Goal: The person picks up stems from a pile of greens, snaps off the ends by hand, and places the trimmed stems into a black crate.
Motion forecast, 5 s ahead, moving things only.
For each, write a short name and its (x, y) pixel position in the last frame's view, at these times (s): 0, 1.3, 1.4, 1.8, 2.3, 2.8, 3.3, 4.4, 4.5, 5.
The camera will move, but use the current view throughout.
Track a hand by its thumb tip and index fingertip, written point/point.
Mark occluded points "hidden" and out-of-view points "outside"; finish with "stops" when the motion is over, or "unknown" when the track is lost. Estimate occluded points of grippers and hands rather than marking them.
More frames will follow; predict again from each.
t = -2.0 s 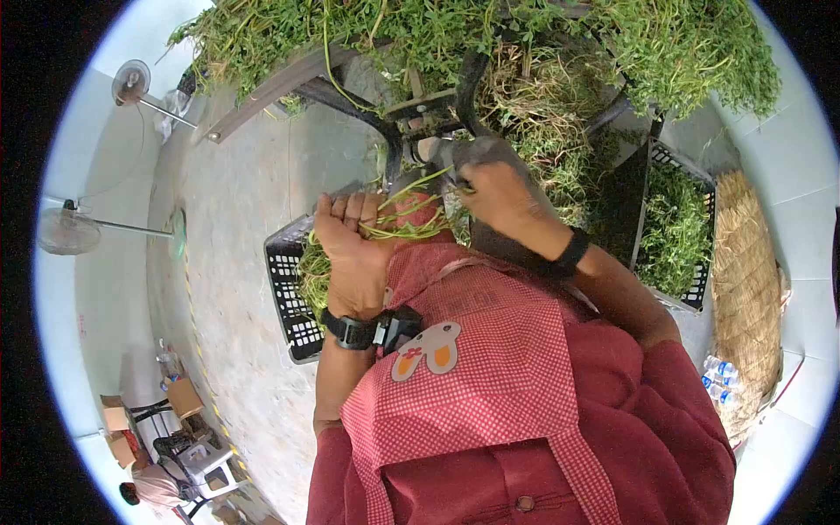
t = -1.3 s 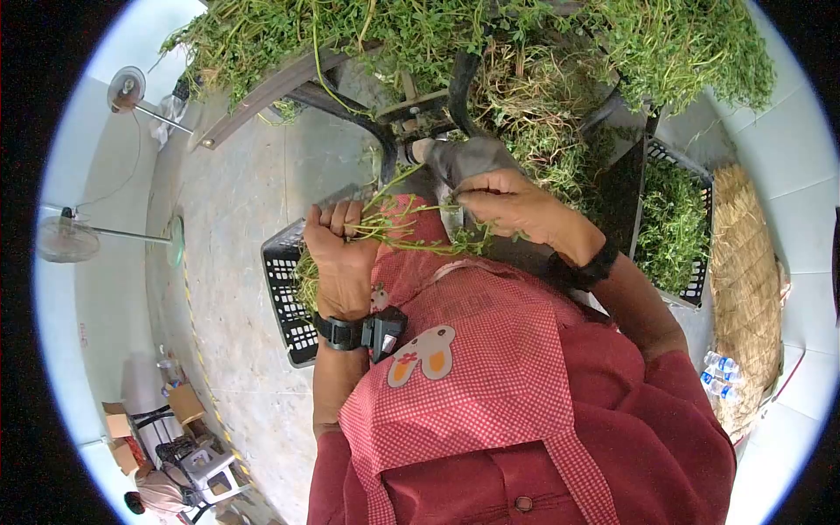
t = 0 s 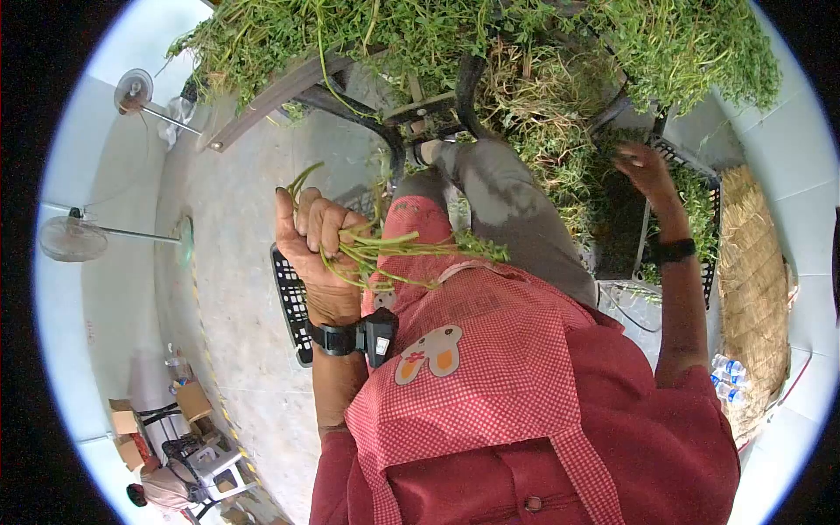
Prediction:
bunch of thin green stems: (367, 247) (373, 257) (376, 254) (374, 248) (381, 247) (369, 251) (374, 251) (315, 256) (324, 248) (338, 230)
left hand: (276, 191)/(297, 229) (280, 203)/(307, 240) (282, 203)/(308, 240) (281, 203)/(309, 236) (292, 201)/(318, 238) (281, 204)/(307, 241) (286, 208)/(310, 241) (263, 230)/(311, 263) (278, 229)/(339, 260) (272, 215)/(353, 211)
right hand: (616, 161)/(621, 145) (494, 178)/(483, 182) (482, 203)/(471, 203) (459, 252)/(455, 262) (450, 240)/(458, 244) (503, 160)/(498, 166) (484, 225)/(487, 238) (604, 145)/(597, 138) (643, 140)/(638, 133) (633, 174)/(628, 170)

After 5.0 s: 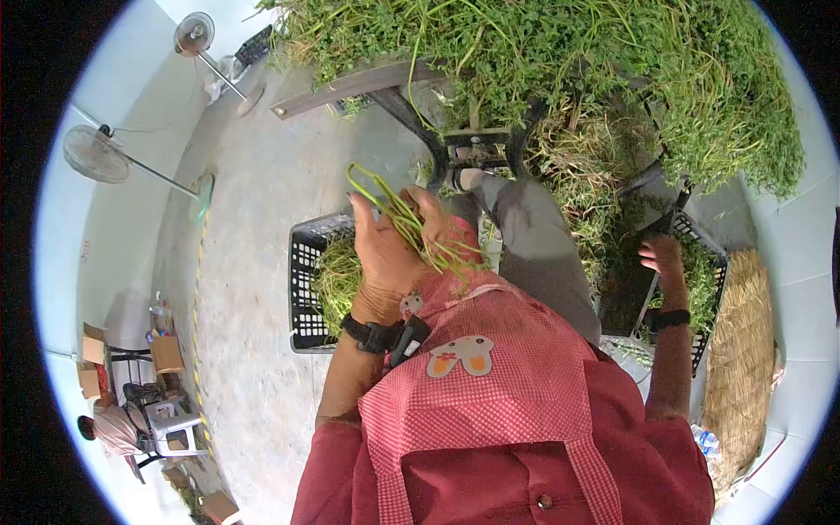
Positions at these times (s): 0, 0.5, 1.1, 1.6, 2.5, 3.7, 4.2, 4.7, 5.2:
bunch of thin green stems: (408, 223) (411, 225) (419, 226) (423, 228) (416, 197) hidden hidden hidden hidden
single long green stem: (409, 92) (409, 92) (409, 92) (409, 92) (409, 92) (409, 92) (409, 92) (444, 93) (442, 101)
left hand: (346, 192)/(428, 211) (346, 192)/(419, 199) (356, 196)/(419, 201) (370, 194)/(424, 203) (429, 207)/(459, 243) (388, 207)/(384, 190) (415, 109)/(398, 97) (453, 109)/(470, 127) (455, 118)/(476, 133)
right hand: (653, 240)/(648, 236) (552, 231)/(551, 220) (479, 248)/(482, 221) (480, 247)/(483, 234) (491, 264)/(494, 256) (603, 101)/(600, 96) (481, 14)/outside (484, 4)/outside outside

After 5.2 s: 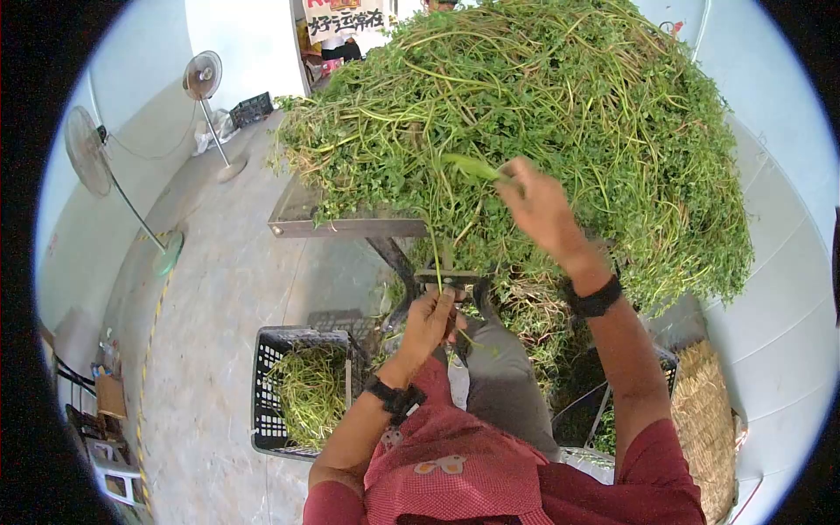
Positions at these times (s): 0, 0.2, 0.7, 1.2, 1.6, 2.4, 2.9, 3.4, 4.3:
bunch of leafy green stems: (483, 171) (468, 198) (464, 263) (461, 323) (432, 341) (455, 365) (459, 369) (468, 360) (464, 361)
single long green stem: (437, 266) (421, 254) hidden hidden hidden hidden hidden hidden hidden
left hand: (449, 289)/(463, 300) (448, 278)/(458, 281) (476, 317)/(476, 314) (485, 355)/(487, 336) (449, 370)/(463, 383) (467, 384)/(476, 402) (474, 385)/(487, 399) (476, 387)/(483, 387) (460, 374)/(468, 371)
right hand: (499, 186)/(507, 179) (478, 215)/(486, 207) (455, 284)/(462, 275) (480, 356)/(481, 341) (480, 385)/(482, 380) (519, 348)/(520, 350) (507, 351)/(489, 359) (471, 379)/(468, 378) (465, 390)/(470, 384)

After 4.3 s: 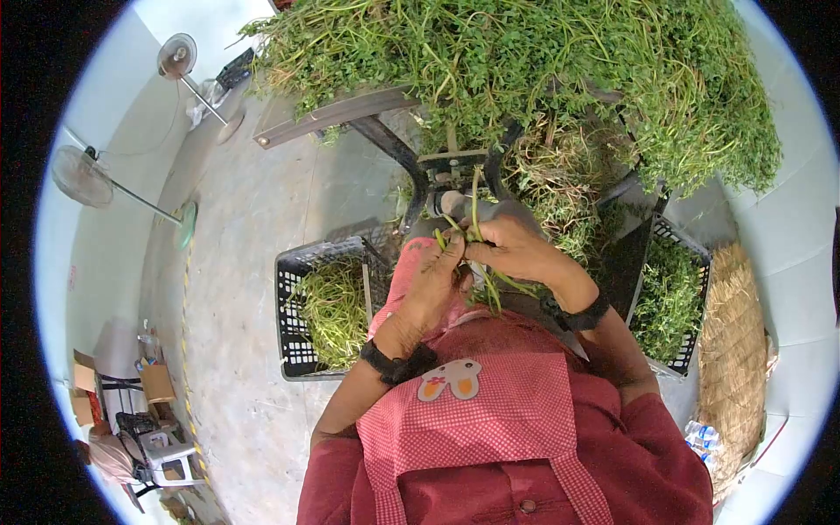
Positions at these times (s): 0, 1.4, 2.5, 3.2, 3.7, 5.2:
bunch of leafy green stems: (475, 239) (451, 262) (473, 277) (461, 261) (443, 238) (462, 244)
left hand: (457, 237)/(469, 236) (403, 224)/(424, 235) (468, 239)/(489, 263) (432, 216)/(455, 234) (394, 201)/(416, 210) (419, 212)/(454, 218)
right hand: (464, 255)/(472, 251) (482, 296)/(488, 284) (476, 245)/(468, 239) (488, 255)/(487, 245) (546, 227)/(535, 239) (525, 256)/(512, 257)

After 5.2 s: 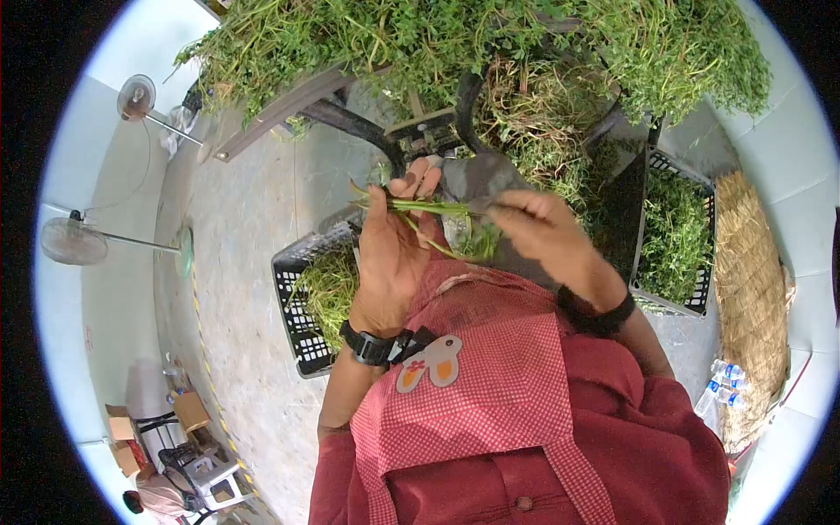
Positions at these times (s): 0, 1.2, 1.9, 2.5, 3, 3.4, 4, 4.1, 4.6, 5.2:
bunch of leafy green stems: (420, 213) (431, 230) (431, 235) (427, 233) (421, 227) (426, 221) (429, 229) (434, 229) (413, 224) (413, 234)
left hand: (371, 188)/(406, 187) (372, 184)/(381, 197) (375, 179)/(386, 198) (367, 186)/(379, 201) (364, 195)/(373, 206) (356, 198)/(374, 207) (360, 196)/(377, 210) (371, 196)/(383, 214) (341, 182)/(354, 202) (352, 186)/(369, 197)
right hand: (492, 212)/(480, 216) (507, 225)/(491, 237) (463, 276)/(453, 275) (462, 249)/(452, 255) (464, 264)/(456, 257) (451, 262)/(439, 236) (466, 263)/(475, 256) (472, 257)/(480, 252) (665, 184)/(680, 173) (455, 276)/(454, 259)

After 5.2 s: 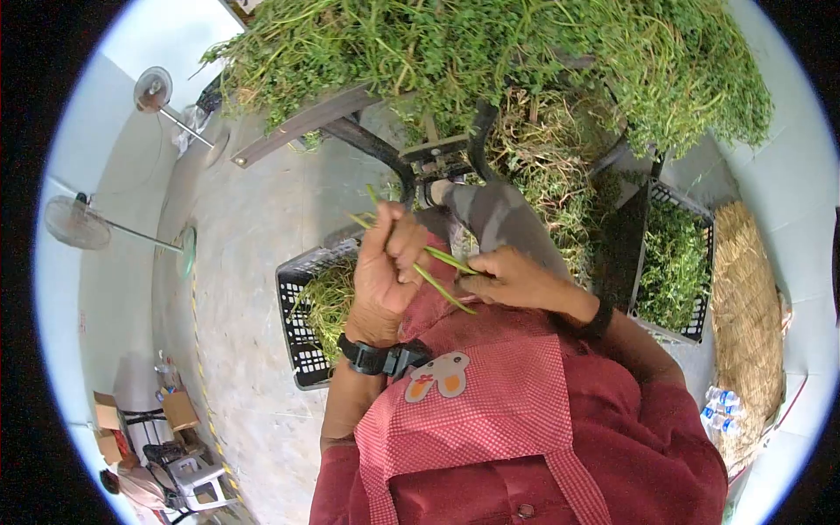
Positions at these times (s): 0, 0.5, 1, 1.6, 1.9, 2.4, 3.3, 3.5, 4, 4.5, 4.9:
bunch of leafy green stems: (430, 256) (433, 248) (416, 252) (436, 260) (440, 263) (453, 251) (444, 256) (447, 257) (434, 270) (435, 265) (441, 267)
left hand: (378, 206)/(394, 218) (418, 205)/(431, 210) (367, 209)/(386, 223) (380, 217)/(389, 242) (393, 212)/(400, 239) (459, 218)/(470, 215) (438, 214)/(461, 221) (421, 209)/(446, 225) (387, 211)/(394, 252) (396, 206)/(406, 245) (412, 206)/(421, 251)
right hand: (466, 298)/(466, 282) (477, 298)/(474, 302) (478, 256)/(480, 246) (605, 198)/(590, 203) (648, 154)/(624, 158) (555, 145)/(528, 165) (490, 246)/(488, 240) (537, 195)/(541, 194) (542, 239)/(536, 230) (490, 267)/(486, 260) (486, 267)/(484, 269)

